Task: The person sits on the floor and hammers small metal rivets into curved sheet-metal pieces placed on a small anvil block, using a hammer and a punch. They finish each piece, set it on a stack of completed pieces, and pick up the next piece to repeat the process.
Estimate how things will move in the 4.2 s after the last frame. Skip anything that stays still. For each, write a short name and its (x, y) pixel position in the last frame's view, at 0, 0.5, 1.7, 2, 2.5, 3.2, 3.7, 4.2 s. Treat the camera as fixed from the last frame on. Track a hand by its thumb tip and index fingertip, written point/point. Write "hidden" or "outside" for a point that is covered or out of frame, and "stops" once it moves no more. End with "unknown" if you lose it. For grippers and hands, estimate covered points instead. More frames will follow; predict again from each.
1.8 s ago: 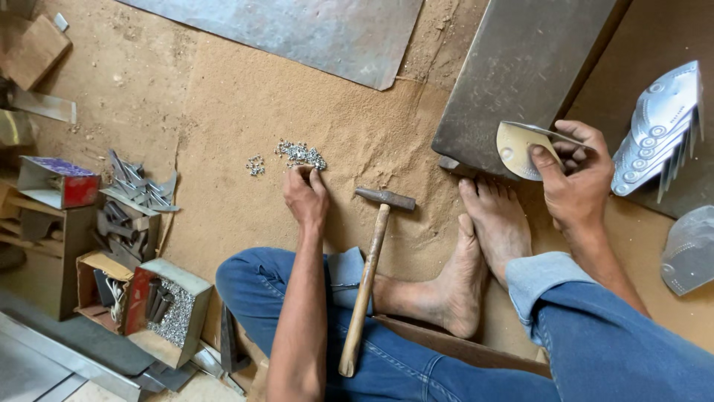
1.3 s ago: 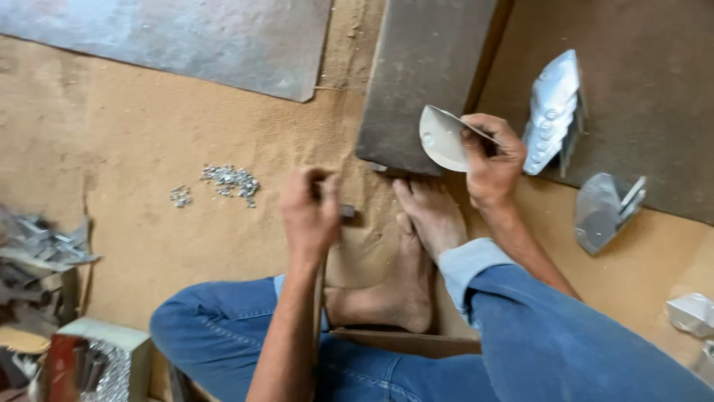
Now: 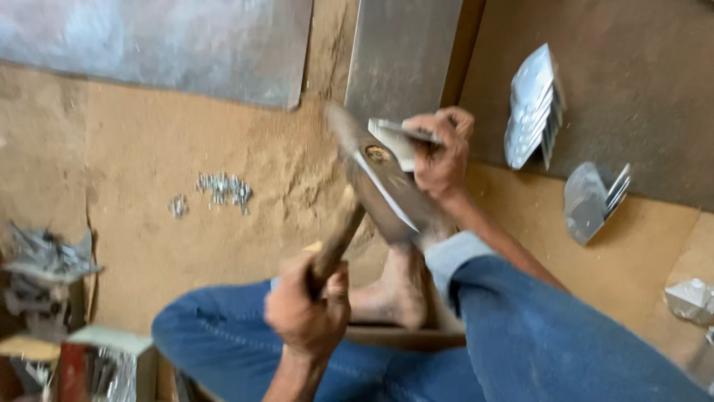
wooden-handled hammer: (351, 212) (327, 263) (327, 260) (327, 260) (327, 260) (361, 230) (339, 297) (304, 280)
folded sheet-metal corner piece: (399, 138) (520, 73) (530, 67) stops
folded sheet-metal corner piece: hidden hidden (593, 225) (648, 248) (480, 142) (394, 142) (392, 143) (383, 141)
left hand: (337, 253)/(314, 246) (333, 302)/(319, 291) (240, 219)/(240, 218) (297, 211)/(295, 201) (359, 200)/(339, 177) (340, 269)/(331, 253) (347, 268)/(320, 250) (275, 266)/(266, 263)
right hand: (411, 136)/(412, 128) (535, 101)/(538, 74) (568, 227)/(637, 218) (621, 238)/(696, 247) (486, 131)/(489, 120) (402, 132)/(406, 124) (403, 133)/(405, 126) (398, 159)/(408, 114)

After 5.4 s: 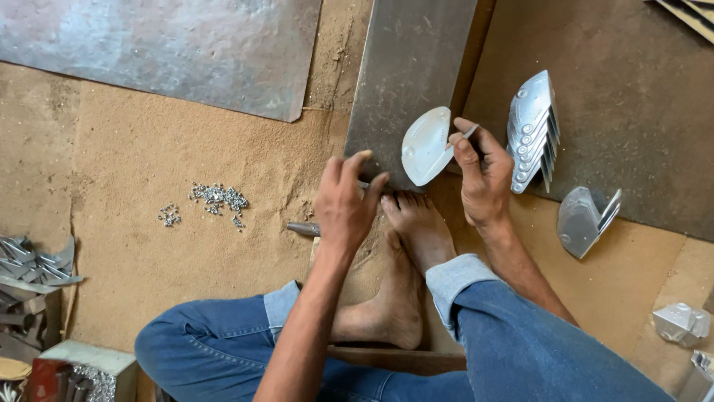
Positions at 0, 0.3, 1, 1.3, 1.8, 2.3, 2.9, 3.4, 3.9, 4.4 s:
wooden-handled hammer: (312, 259) (313, 280) (345, 243) (350, 289) (299, 297) (299, 297) (299, 297) (312, 306) (344, 237) (322, 232)
folded sheet-metal corner piece: (433, 145) (398, 150) (399, 155) (396, 158) (421, 178) (424, 170) (427, 157) (398, 162) stops
left hand: (383, 181)/(363, 158) (323, 298)/(308, 278) (340, 288)/(324, 274) (341, 272)/(328, 258) (255, 252)/(241, 249) (225, 229)/(223, 234) (385, 179)/(363, 163) (320, 311)/(325, 295) (342, 266)/(323, 261) (316, 267)/(303, 263)
right hand: (459, 140)/(455, 123) (415, 146)/(418, 125) (403, 150)/(412, 135) (402, 151)/(413, 137) (428, 177)/(442, 154) (432, 171)/(436, 156) (437, 149)/(443, 141) (415, 154)/(413, 146) (410, 158)/(411, 150) (423, 158)/(418, 146)

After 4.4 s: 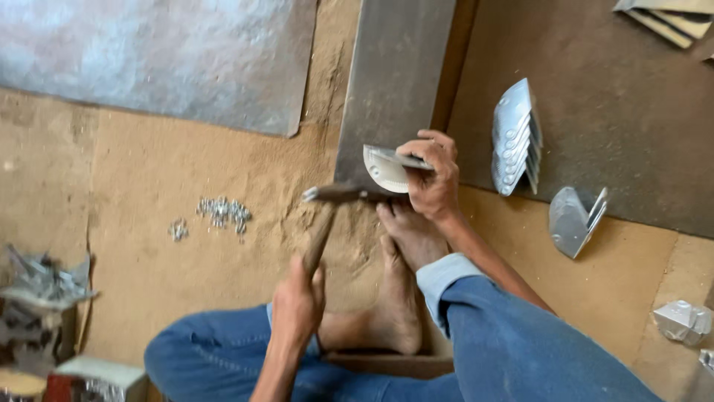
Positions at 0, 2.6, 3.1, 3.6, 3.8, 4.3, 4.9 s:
wooden-handled hammer: (321, 232) hidden (301, 314) (301, 314) (301, 314) (301, 314) (315, 309)
stack of nested metal corner pieces: (517, 137) outside hidden hidden hidden hidden hidden
folded sheet-metal corner piece: hidden hidden hidden (578, 255) (586, 245) (515, 184) (396, 176)
right hand: (412, 161)/(406, 150) outside (491, 254)/(517, 238) (375, 232)/(383, 230) (482, 240)/(511, 220) (525, 201)/(513, 168) (406, 162)/(415, 160)

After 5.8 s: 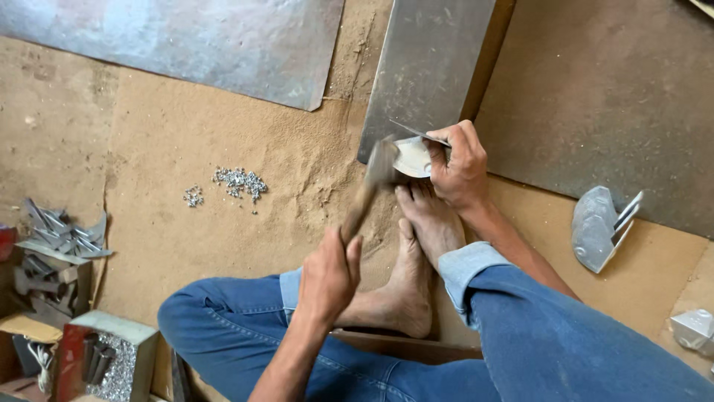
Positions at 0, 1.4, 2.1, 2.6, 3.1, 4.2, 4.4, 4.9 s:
wooden-handled hammer: (361, 203) (325, 281) (326, 275) (326, 270) (368, 204) (326, 278) stops
folded sheet-metal corner piece: (415, 151) (414, 152) (447, 127) (417, 141) (418, 138) (439, 148) (435, 148) (454, 143)
left hand: (354, 250)/(342, 241) (264, 228)/(258, 225) (368, 172)/(363, 166) (338, 279)/(328, 261) (364, 248)/(350, 237) (255, 208)/(243, 196) (274, 207)/(269, 197) (405, 151)/(392, 141)
right hand: (430, 138)/(436, 135) (431, 156)/(426, 133) (468, 136)/(476, 110) (437, 144)/(442, 114) (425, 140)/(438, 116) (438, 155)/(462, 128) (439, 154)/(457, 130) (464, 138)/(468, 131)

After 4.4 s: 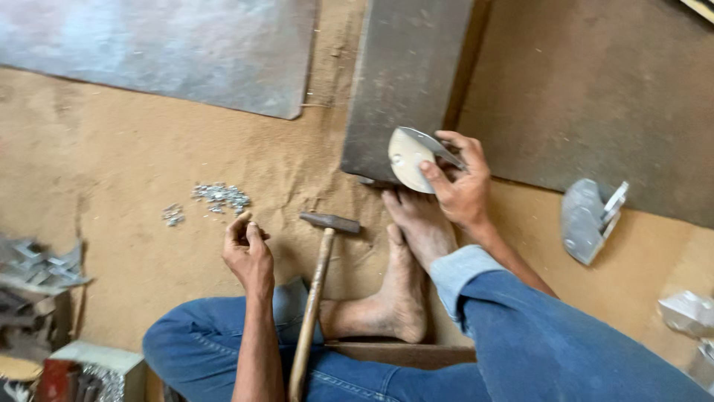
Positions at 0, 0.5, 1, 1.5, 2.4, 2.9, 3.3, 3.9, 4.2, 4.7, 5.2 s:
wooden-handled hammer: (316, 290) (316, 290) (336, 293) (350, 216) (302, 275) (302, 275) (307, 280) (317, 289) (376, 245) (336, 314) (315, 291)
folded sheet-metal corner piece: (418, 157) (438, 151) (405, 155) (400, 157) (517, 137) stops
folded sheet-metal corner piece: hidden hidden hidden hidden hidden (593, 233) (567, 170) (400, 163) (397, 163) (394, 164) (394, 156)
left hand: (257, 225)/(251, 215) (388, 162)/(374, 154) (343, 308)/(345, 288) (352, 258)/(336, 248) (254, 234)/(240, 233) (222, 227)/(221, 222) (331, 192)/(326, 184) (327, 303)/(316, 277) (345, 290)/(332, 270) (343, 265)/(333, 254) (262, 253)/(256, 249)
right hand: (424, 164)/(440, 138) (447, 147)/(452, 138) (413, 144)/(418, 139) (411, 145)/(413, 141) (542, 167)/(551, 139) (568, 228)/(640, 227) (599, 184)/(579, 132) (406, 150)/(415, 145) (408, 153)/(414, 147) (409, 155)/(411, 147) (414, 158)/(418, 132)

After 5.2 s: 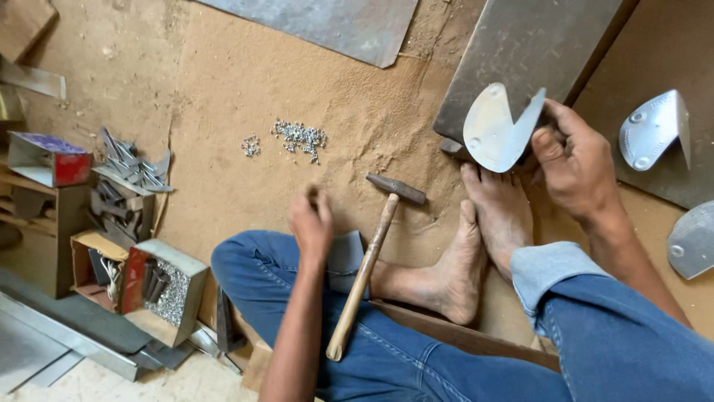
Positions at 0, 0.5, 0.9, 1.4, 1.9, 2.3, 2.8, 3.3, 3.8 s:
wooden-handled hammer: (369, 259) (369, 259) (369, 259) (448, 219) (411, 287) (380, 242) (365, 257) (365, 257) (369, 252)
folded sheet-metal corner piece: (501, 127) (548, 108) (522, 119) (505, 112) (503, 118) (512, 123) (526, 138) (540, 134) (496, 129)
left hand: (324, 204)/(319, 198) (374, 162)/(371, 156) (426, 199)/(413, 162) (416, 267)/(407, 243) (419, 243)/(410, 219) (377, 243)/(368, 235) (306, 168)/(301, 170) (458, 138)/(445, 133) (385, 261)/(378, 236)
right hand: (530, 133)/(537, 105) (577, 117)/(579, 95) (570, 121)/(573, 86) (528, 122)/(544, 89) (519, 122)/(539, 91) (543, 143)/(554, 112) (531, 138)/(566, 107) (563, 124)/(571, 115) (520, 111)/(526, 110)

